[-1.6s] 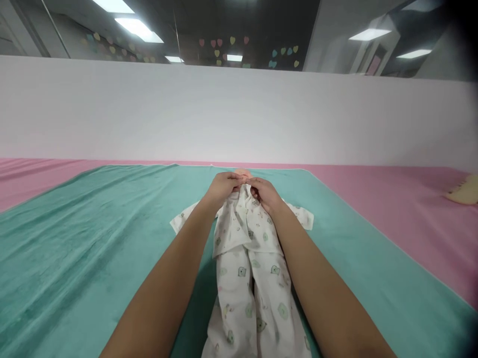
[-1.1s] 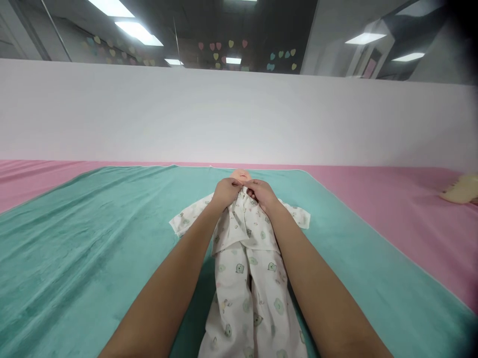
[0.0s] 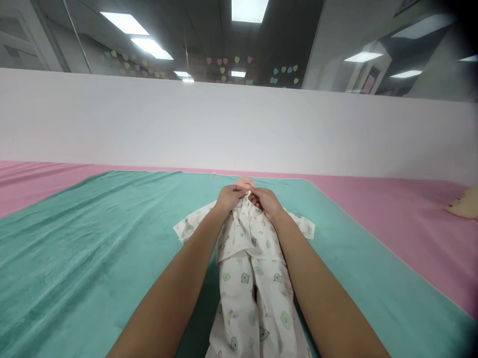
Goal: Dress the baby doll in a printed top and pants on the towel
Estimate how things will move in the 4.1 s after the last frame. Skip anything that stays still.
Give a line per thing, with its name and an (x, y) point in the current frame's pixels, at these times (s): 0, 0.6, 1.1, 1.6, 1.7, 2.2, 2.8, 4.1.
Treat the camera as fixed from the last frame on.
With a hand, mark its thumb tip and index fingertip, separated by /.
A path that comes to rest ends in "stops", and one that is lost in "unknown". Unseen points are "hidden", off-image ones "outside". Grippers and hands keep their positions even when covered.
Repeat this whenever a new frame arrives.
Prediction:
left hand: (248, 192)/(248, 193) (250, 193)/(249, 193) (244, 196)/(246, 190) (243, 194)/(242, 193) (242, 197)/(242, 198) (245, 205)/(248, 205) (249, 211)/(250, 208) unknown
right hand: (250, 188)/(251, 195) (250, 195)/(252, 197) (249, 192)/(250, 194) (249, 192)/(252, 198) (246, 196)/(254, 202) (250, 212)/(252, 212) (253, 211)/(251, 208) (251, 212)/(252, 207)

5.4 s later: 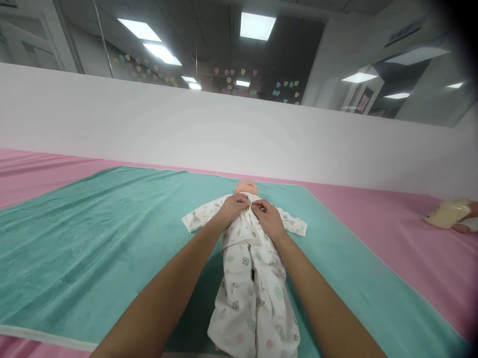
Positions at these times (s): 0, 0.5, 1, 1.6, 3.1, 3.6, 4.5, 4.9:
left hand: (249, 204)/(248, 209) (248, 206)/(238, 207) (248, 204)/(248, 207) (249, 204)/(250, 206) (249, 215)/(250, 216) (253, 216)/(253, 219) (254, 210)/(251, 215) (255, 209)/(253, 215)
right hand: (254, 206)/(252, 205) (254, 208)/(252, 205) (254, 207)/(253, 206) (254, 207)/(252, 206) (250, 209)/(257, 223) (255, 215)/(260, 223) (258, 209)/(260, 216) (257, 208)/(260, 218)

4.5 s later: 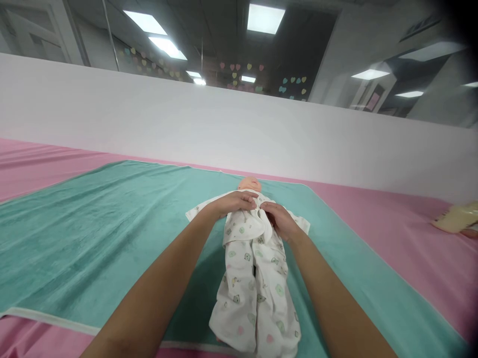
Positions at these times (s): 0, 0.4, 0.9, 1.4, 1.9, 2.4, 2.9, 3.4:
left hand: (258, 207)/(255, 212) (259, 206)/(256, 212) (259, 207)/(256, 213) (258, 208)/(253, 214) (255, 212)/(249, 217) (253, 212)/(253, 213) (244, 235)/(248, 221) (235, 237)/(236, 240)
right hand: (261, 206)/(264, 213) (261, 206)/(263, 215) (259, 212)/(259, 213) (256, 211)/(258, 212) (255, 213)/(259, 213) (258, 211)/(259, 209) (255, 247)/(258, 254) (278, 223)/(277, 236)

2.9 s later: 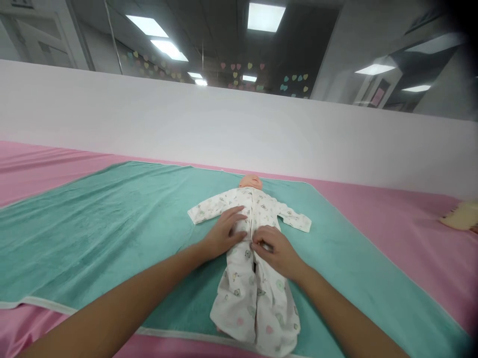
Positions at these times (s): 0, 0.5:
left hand: (244, 231)/(248, 218) (235, 233)/(236, 236)
right hand: (255, 242)/(258, 249) (278, 219)/(277, 232)

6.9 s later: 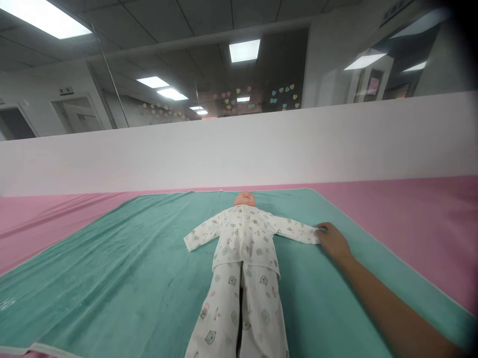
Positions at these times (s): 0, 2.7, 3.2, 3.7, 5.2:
left hand: (272, 287)/(272, 281) (262, 209)/(261, 197) unknown

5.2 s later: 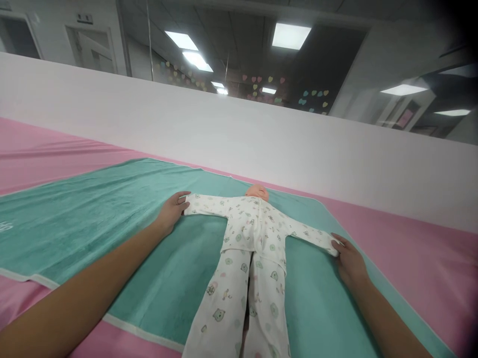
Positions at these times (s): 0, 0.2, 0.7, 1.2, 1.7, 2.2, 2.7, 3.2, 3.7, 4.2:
left hand: (193, 203)/(193, 194) (192, 204)/(192, 194) (188, 204)/(188, 190) (187, 203)/(186, 189) (183, 209)/(189, 199) (196, 210)/(196, 206) (188, 204)/(189, 203) (204, 210)/(207, 203) (232, 250)/(227, 250) (230, 262)/(228, 267)
right hand: (331, 240)/(331, 234) (332, 240)/(332, 235) (336, 241)/(338, 237) (339, 243)/(341, 239) (331, 245)/(327, 241) (324, 244)/(321, 239) (333, 245)/(334, 233) (314, 236)/(317, 224) (278, 249)/(272, 231) (298, 238)/(293, 232)

